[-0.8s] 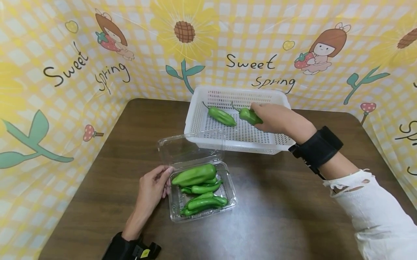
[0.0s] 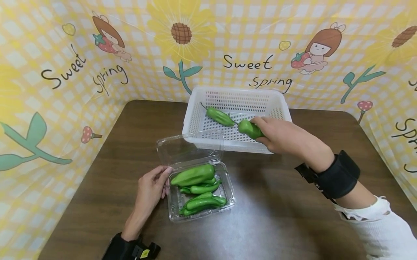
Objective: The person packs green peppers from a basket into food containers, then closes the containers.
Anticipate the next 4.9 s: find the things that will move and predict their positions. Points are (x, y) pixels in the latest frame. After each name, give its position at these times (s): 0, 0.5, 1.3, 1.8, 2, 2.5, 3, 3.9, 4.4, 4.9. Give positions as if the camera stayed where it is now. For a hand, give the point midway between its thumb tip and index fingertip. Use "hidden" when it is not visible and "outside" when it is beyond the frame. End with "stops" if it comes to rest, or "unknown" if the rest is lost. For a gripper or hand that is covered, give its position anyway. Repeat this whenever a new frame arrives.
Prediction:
green pepper: (251, 130) (237, 151) (213, 172) (201, 186) (198, 188) (196, 190) (194, 189) (194, 188) stops
right hand: (247, 133) (233, 152) (211, 173) (199, 184) (196, 185) (196, 186) (195, 186) (192, 182) stops

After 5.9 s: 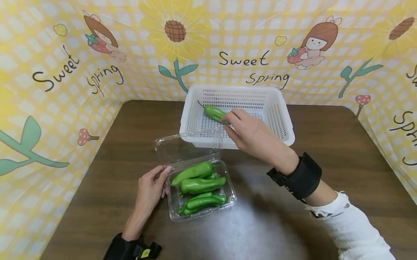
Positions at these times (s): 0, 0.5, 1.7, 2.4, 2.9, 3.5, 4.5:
green pepper with long stem: (216, 114) (216, 114) (216, 114) (215, 114) (218, 116) (224, 113) (246, 106)
right hand: (217, 126) (225, 111) (216, 114) (215, 120) (218, 122) (225, 119) (245, 112)

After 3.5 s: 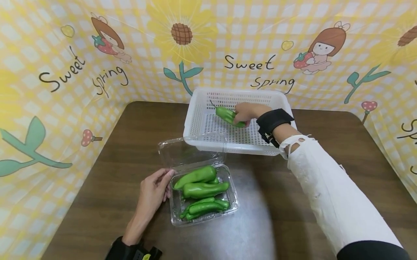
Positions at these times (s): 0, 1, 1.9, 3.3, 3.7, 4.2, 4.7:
green pepper with long stem: (229, 116) (251, 111) (269, 127) (224, 182) (210, 195) (205, 203) (205, 202)
right hand: (229, 122) (250, 116) (269, 133) (229, 185) (217, 196) (212, 202) (209, 199)

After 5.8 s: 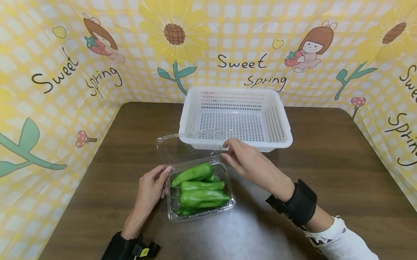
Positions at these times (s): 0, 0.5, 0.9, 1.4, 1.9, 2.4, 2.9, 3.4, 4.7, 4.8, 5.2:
green pepper: (200, 186) (200, 186) (200, 186) (200, 186) (200, 186) (200, 186) (200, 186) (200, 186) (228, 180) (230, 180) (236, 182)
green pepper with long stem: (202, 199) (202, 199) (202, 199) (202, 199) (202, 199) (202, 199) (202, 199) (202, 199) (222, 195) (223, 195) (229, 196)
clear plastic clamshell container: (199, 185) (199, 186) (199, 186) (200, 187) (200, 190) (201, 190) (201, 190) (204, 189) (221, 188) (222, 189) (228, 190)
left hand: (167, 168) (167, 169) (168, 169) (164, 171) (155, 170) (160, 183) (163, 197) (168, 197) (187, 192) (189, 191) (194, 191)
right hand: (217, 152) (212, 133) (213, 136) (217, 150) (221, 166) (226, 184) (228, 192) (232, 189) (243, 207) (244, 208) (249, 210)

